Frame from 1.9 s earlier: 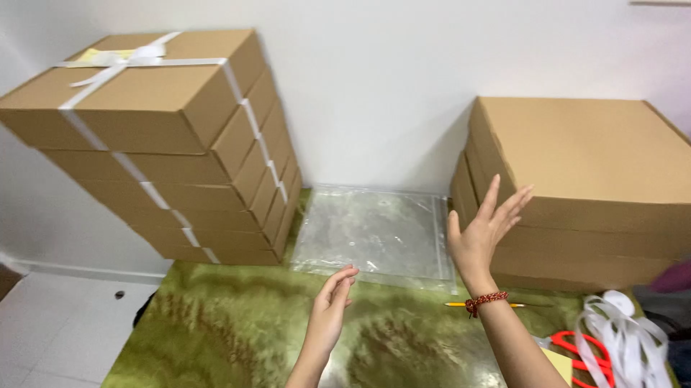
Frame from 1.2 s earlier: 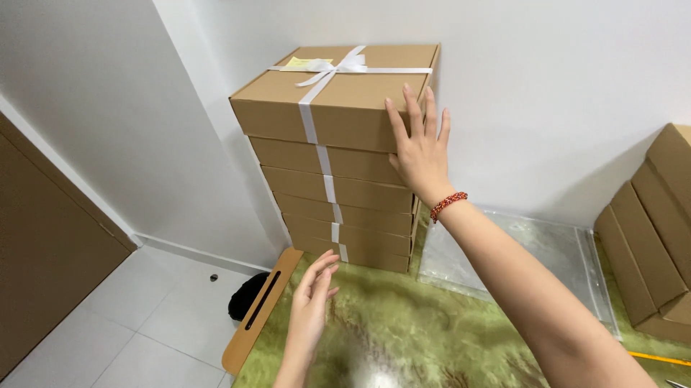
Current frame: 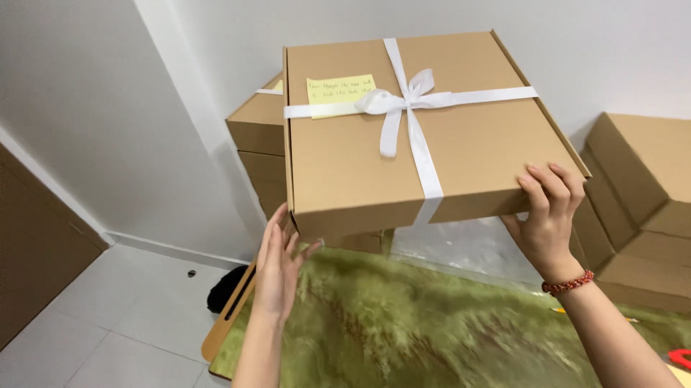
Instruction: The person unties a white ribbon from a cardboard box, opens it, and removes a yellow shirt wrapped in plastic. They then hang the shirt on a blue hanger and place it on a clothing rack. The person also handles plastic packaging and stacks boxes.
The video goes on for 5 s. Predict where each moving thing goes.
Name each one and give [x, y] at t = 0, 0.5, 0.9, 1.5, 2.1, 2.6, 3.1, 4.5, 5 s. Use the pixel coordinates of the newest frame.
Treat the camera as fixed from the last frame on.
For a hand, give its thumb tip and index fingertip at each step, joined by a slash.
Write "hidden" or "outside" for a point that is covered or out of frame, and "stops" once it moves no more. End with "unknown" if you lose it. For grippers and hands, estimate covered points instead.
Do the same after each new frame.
brown cardboard box: [419, 135] [548, 269] [471, 324] [429, 323] stops
white ribbon: [406, 103] [544, 243] [460, 299] [420, 314] stops
yellow handwritten sticky note: [340, 95] [472, 223] [410, 289] [378, 303] [378, 306] [381, 300] [495, 331] outside outside
left hand: [276, 227]/[285, 206] [451, 303]/[425, 273] [392, 359]/[369, 340] [348, 367]/[339, 350] [358, 299]/[351, 295] [362, 296]/[361, 294] [473, 315]/[470, 312] outside outside
right hand: [498, 201]/[522, 178] [653, 365]/[682, 345] outside/[558, 363] [437, 340]/[438, 305] [430, 324]/[439, 299] [431, 321]/[444, 301] [522, 341]/[534, 330] outside outside

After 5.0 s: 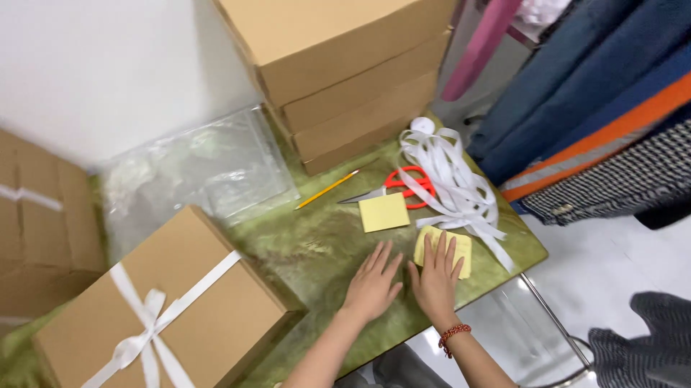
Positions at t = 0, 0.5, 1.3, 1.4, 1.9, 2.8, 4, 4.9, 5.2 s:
brown cardboard box: [167, 318] [167, 318] [167, 318] [167, 318] [167, 318] [167, 318] [167, 318] [185, 320] [171, 333]
white ribbon: [149, 334] [149, 334] [155, 330] [159, 328] [140, 348] [173, 337] [122, 355] [164, 329] [164, 329]
left hand: [401, 285]/[400, 256] [160, 362]/[144, 363] [169, 366]/[159, 375] [166, 366]/[160, 378] outside [166, 319]/[162, 310] outside outside outside
right hand: [409, 264]/[427, 236] [219, 311]/[207, 300] [189, 311]/[188, 305] [193, 308]/[196, 303] [216, 291]/[218, 292] [225, 285]/[219, 285] [188, 321]/[189, 311] [315, 302]/[332, 284] [296, 298]/[288, 282]

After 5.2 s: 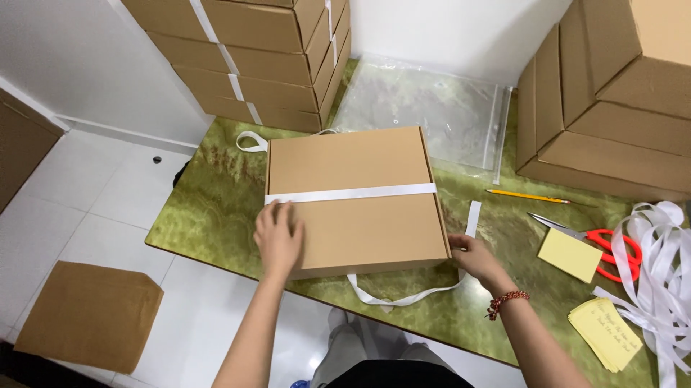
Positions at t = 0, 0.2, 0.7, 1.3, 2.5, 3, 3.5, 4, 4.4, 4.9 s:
brown cardboard box: [352, 200] [352, 201] [346, 200] [364, 226] [423, 145] [414, 152] [403, 155] [410, 179] stops
white ribbon: [352, 194] [352, 194] [347, 191] [286, 218] [298, 208] [300, 226] [249, 247] [278, 318] outside outside
left hand: [300, 222]/[290, 203] [360, 231]/[357, 208] [378, 210]/[379, 194] [402, 116]/[401, 103] [295, 190]/[292, 185] [316, 233]/[314, 226] [249, 243]/[247, 234] [342, 318]/[345, 294] outside/[371, 376] outside
right hand: [446, 253]/[442, 236] [444, 216]/[441, 238] [422, 233]/[414, 233] [453, 249]/[445, 239] [493, 175]/[483, 186] [485, 183]/[477, 195] [466, 186]/[464, 190] [412, 249]/[404, 240] outside outside

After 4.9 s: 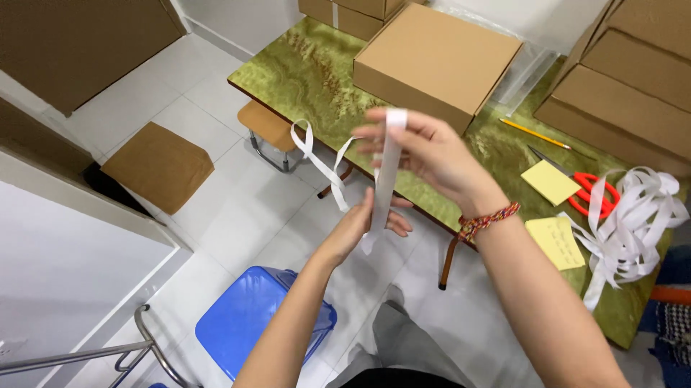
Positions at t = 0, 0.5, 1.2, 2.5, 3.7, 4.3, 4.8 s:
white ribbon: [380, 178] [412, 202] [431, 184] [408, 146] [395, 187] [353, 165] [388, 178]
left hand: [370, 185]/[410, 203] [415, 188]/[408, 153] [433, 148]/[442, 138] [409, 128]/[419, 124] [420, 144]/[436, 140] [314, 102]/[321, 87] [310, 192]/[317, 199]
right hand: [389, 130]/[367, 115] [422, 138]/[400, 145] [455, 134]/[443, 151] [430, 99]/[415, 89] [404, 192]/[378, 200] [398, 221]/[392, 200] [436, 168]/[424, 149]

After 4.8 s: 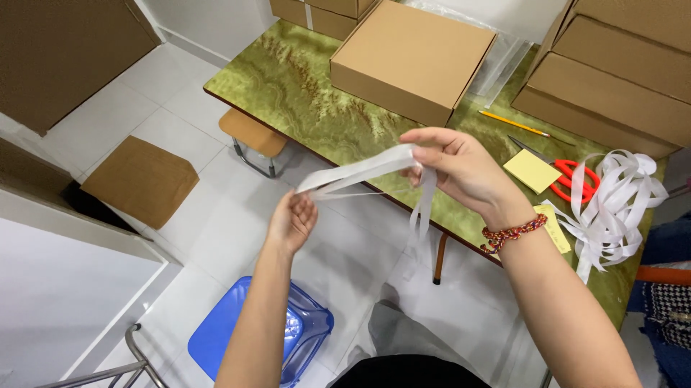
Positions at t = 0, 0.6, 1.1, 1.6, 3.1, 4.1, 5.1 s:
white ribbon: [369, 170] [404, 153] [404, 139] [405, 114] [397, 138] [415, 235] [667, 229]
left hand: [294, 191]/[301, 197] [360, 208]/[367, 211] [341, 197]/[354, 200] [401, 107]/[392, 85] [375, 260]/[372, 262] [427, 227]/[443, 240] [634, 268]/[620, 277]
right hand: [413, 154]/[400, 136] [431, 90]/[404, 89] [432, 64]/[401, 68] [416, 57]/[384, 62] [433, 53]/[408, 44] [460, 163]/[442, 157] [690, 186]/[657, 192]

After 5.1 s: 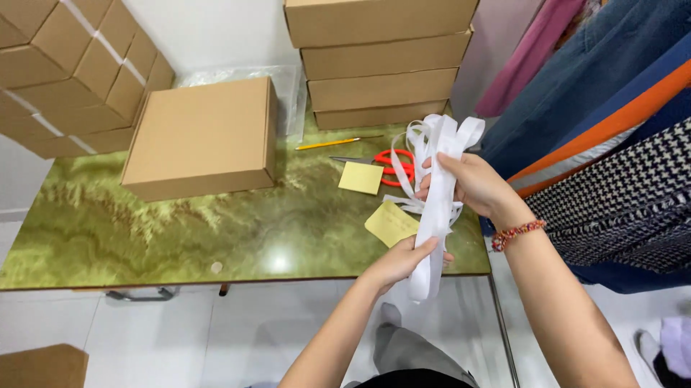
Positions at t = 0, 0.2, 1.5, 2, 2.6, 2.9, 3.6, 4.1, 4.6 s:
brown cardboard box: [203, 137] [203, 137] [200, 140] [214, 147] [211, 172] [188, 200] [130, 230] [113, 213] [88, 192]
white ribbon: [436, 205] [442, 186] [377, 159] [377, 159] [377, 159] [377, 159] hidden hidden hidden
left hand: [444, 240]/[448, 245] [445, 219]/[443, 219] [218, 203]/[222, 205] [174, 200]/[181, 212] [184, 237]/[185, 248] [167, 271]/[178, 275] [66, 281]/[82, 283] outside outside
right hand: [435, 156]/[423, 168] [423, 138]/[427, 148] [255, 152]/[275, 157] [274, 151]/[282, 150] [284, 171]/[289, 169] [260, 184]/[265, 179] [200, 201]/[201, 199] [211, 202]/[217, 190] [187, 211]/[195, 201]

